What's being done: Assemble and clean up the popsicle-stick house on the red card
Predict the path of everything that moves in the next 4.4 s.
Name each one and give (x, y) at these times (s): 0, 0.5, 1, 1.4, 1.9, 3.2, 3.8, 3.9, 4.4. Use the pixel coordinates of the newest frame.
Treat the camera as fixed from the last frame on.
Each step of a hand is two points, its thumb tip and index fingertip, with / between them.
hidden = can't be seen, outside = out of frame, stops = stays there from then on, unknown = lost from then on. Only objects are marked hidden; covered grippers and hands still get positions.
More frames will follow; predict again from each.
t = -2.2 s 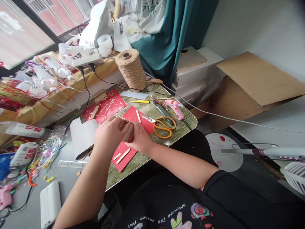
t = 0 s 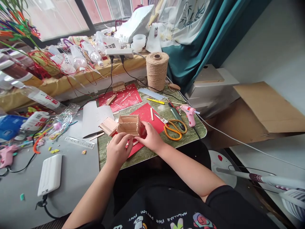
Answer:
dark green utility knife: (175, 112) (175, 112) (175, 112) (175, 112) (171, 108) (147, 138) stops
left hand: (130, 140)/(132, 136) (134, 138)/(133, 135) (134, 136)/(133, 132) (132, 134)/(132, 130) (129, 134)/(130, 129) (133, 114)/(135, 111) stops
right hand: (137, 137)/(139, 122) (169, 133)/(166, 128) (170, 131)/(166, 127) (171, 132)/(166, 129) (179, 117)/(177, 114) (152, 143)/(151, 142) stops

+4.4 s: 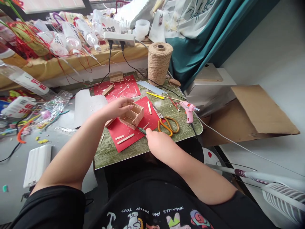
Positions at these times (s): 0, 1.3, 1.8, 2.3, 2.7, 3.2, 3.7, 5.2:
left hand: (132, 107)/(133, 103) (131, 107)/(133, 103) (131, 106)/(132, 103) (131, 106)/(132, 102) (131, 106)/(133, 102) (130, 106)/(132, 103) (132, 106)/(133, 103) (135, 114)/(133, 102)
right hand: (149, 137)/(150, 137) (150, 137)/(149, 138) (147, 138)/(149, 138) (149, 137)/(147, 133) (151, 136)/(147, 130) (152, 136)/(145, 127) (151, 135)/(147, 130) (149, 136)/(152, 137)

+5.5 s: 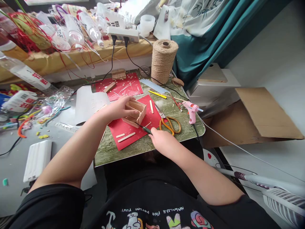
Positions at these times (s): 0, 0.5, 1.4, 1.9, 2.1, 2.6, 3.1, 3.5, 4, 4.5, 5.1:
dark green utility knife: (147, 130) (147, 130) (146, 128) (146, 130) (146, 130) (146, 129) (145, 128) (146, 129) (148, 128) (153, 131) (156, 132)
right hand: (151, 135)/(153, 137) (150, 135)/(153, 136) (150, 134)/(153, 135) (150, 135)/(153, 136) (150, 136)/(152, 136) (150, 135)/(153, 136) (151, 134)/(153, 135) (155, 133)/(154, 132) (152, 133)/(152, 132) (156, 136)/(157, 136) (157, 136)/(159, 137)

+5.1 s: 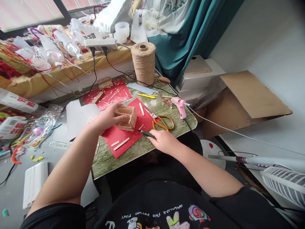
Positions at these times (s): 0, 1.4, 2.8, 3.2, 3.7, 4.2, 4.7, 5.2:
dark green utility knife: (148, 134) (143, 133) (142, 132) (142, 132) (140, 132) (142, 134) (143, 135) (145, 134)

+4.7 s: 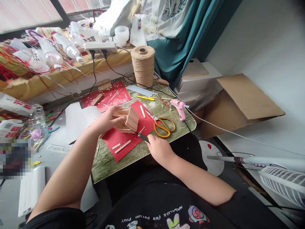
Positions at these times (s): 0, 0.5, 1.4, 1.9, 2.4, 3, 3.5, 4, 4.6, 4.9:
popsicle-stick house: (127, 120) (128, 122) (129, 118) hidden hidden (125, 133) (124, 134) (125, 134) (123, 134) (120, 133)
dark green utility knife: (143, 137) (145, 136) (151, 126) (155, 119) (160, 108) (164, 112) stops
orange-handled scissors: (160, 124) (160, 124) (160, 124) (160, 124) (160, 124) (158, 126) (151, 157) (145, 159) (140, 154) (139, 151)
right hand: (147, 142)/(149, 142) (151, 141)/(151, 139) (149, 144)/(146, 142) (165, 129)/(165, 127) (165, 120)/(163, 119) (163, 134)/(161, 127) (152, 174)/(154, 164) (150, 175)/(148, 167) (149, 163)/(144, 162) (150, 158)/(145, 162)

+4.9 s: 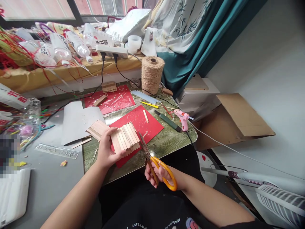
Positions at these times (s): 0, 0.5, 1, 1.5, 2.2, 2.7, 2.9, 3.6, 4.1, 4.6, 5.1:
popsicle-stick house: (125, 139) (128, 141) (128, 143) (130, 144) (130, 144) (130, 144) (129, 144) (130, 144) (130, 146) (126, 142) (125, 138)
orange-handled scissors: (153, 163) (156, 160) (150, 157) (151, 160) (149, 162) (149, 162) (148, 162) (146, 161) (147, 164) (153, 165) (165, 134)
left hand: (126, 150)/(117, 130) (129, 153)/(120, 131) (129, 155)/(123, 133) (129, 156)/(124, 134) (130, 156)/(124, 134) (130, 156)/(124, 134) (130, 156)/(124, 134) (130, 156)/(123, 134) (130, 158)/(124, 135) (125, 154)/(118, 132) (124, 148)/(115, 129)
right hand: (160, 170)/(150, 173) (155, 166)/(148, 168) (150, 165)/(148, 166) (143, 163)/(145, 172) (143, 167)/(147, 174) (143, 166)/(145, 169) (141, 166)/(143, 169) (141, 165)/(145, 168) (136, 179)/(143, 176) (144, 184)/(145, 173) (163, 141)/(170, 138)

